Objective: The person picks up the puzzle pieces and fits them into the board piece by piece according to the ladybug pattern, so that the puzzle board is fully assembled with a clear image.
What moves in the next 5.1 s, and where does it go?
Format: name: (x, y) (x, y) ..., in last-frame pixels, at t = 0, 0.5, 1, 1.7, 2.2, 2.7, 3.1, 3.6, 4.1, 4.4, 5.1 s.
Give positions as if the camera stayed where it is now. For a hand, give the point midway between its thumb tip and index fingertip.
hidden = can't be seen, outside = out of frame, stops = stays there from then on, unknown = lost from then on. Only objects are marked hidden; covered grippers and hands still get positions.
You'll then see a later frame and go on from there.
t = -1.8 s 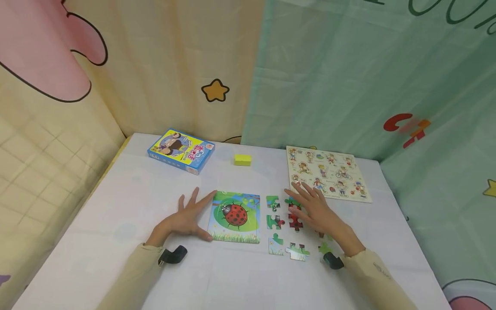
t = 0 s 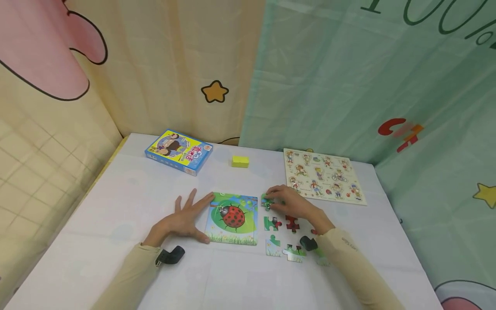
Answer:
green corner jigsaw piece: (267, 202) (250, 202) (232, 204) (219, 201) stops
right hand: (266, 204) (249, 204) (231, 206) (220, 206) (219, 206) (225, 205) (239, 205) (265, 199) (287, 206) stops

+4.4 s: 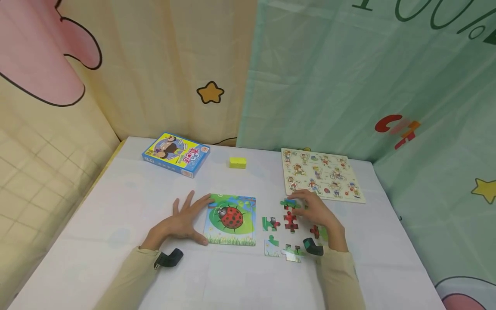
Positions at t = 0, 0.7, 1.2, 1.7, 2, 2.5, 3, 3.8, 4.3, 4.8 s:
blue, green and red jigsaw piece: (291, 203) (291, 205) (286, 203) (272, 204) (258, 207) (239, 204) (233, 202) stops
right hand: (289, 206) (288, 208) (285, 207) (271, 207) (258, 211) (241, 211) (231, 209) (230, 208) (229, 208) (242, 207)

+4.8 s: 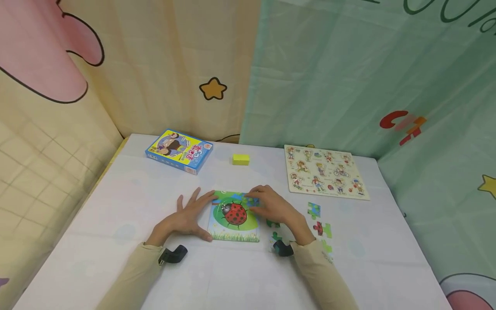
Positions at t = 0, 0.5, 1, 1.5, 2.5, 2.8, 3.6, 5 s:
blue and green corner jigsaw piece: (314, 210) (314, 210) (314, 210) (315, 210) (315, 210) (313, 209) (284, 206) (254, 201)
right hand: (245, 205) (279, 207) (304, 213) (311, 214) (311, 216) (309, 215) (278, 211) (249, 207)

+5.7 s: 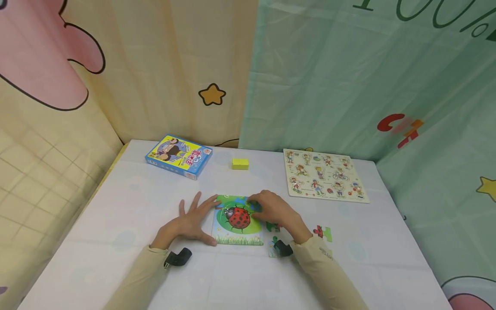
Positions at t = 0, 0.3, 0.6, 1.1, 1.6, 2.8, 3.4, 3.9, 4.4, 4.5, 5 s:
green jigsaw piece with red tab: (272, 227) (272, 227) (272, 227) (272, 227) (272, 227) (272, 227) (274, 223) (273, 223) (274, 222) (272, 221) (260, 217)
right hand: (248, 210) (248, 211) (247, 211) (244, 210) (244, 210) (268, 220) (274, 226) (273, 226) (273, 224) (272, 224) (261, 222)

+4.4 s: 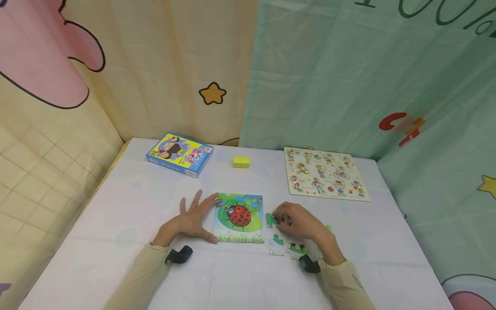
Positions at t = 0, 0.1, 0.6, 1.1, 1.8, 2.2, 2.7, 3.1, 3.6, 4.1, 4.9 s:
green jigsaw piece with red tab: (274, 220) (273, 219) (261, 216) (247, 214) (226, 214) stops
right hand: (274, 223) (273, 222) (262, 220) (246, 219) (225, 219) (225, 221) (224, 221) (225, 220) (237, 221) (274, 219) (290, 224)

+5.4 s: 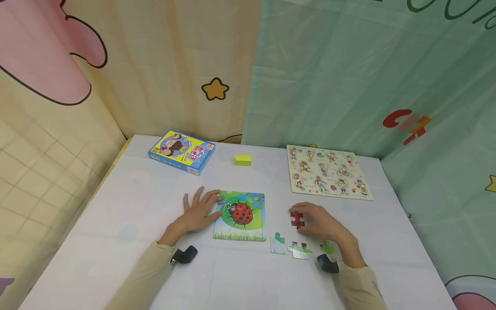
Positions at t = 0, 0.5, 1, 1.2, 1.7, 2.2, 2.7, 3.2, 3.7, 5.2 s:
red black-spotted jigsaw piece: (298, 220) (296, 219) (290, 220) (285, 222) (270, 220) (252, 216) (243, 215) stops
right hand: (293, 223) (291, 223) (285, 225) (280, 225) (266, 224) (250, 222) (238, 221) (236, 220) (237, 221) (270, 225)

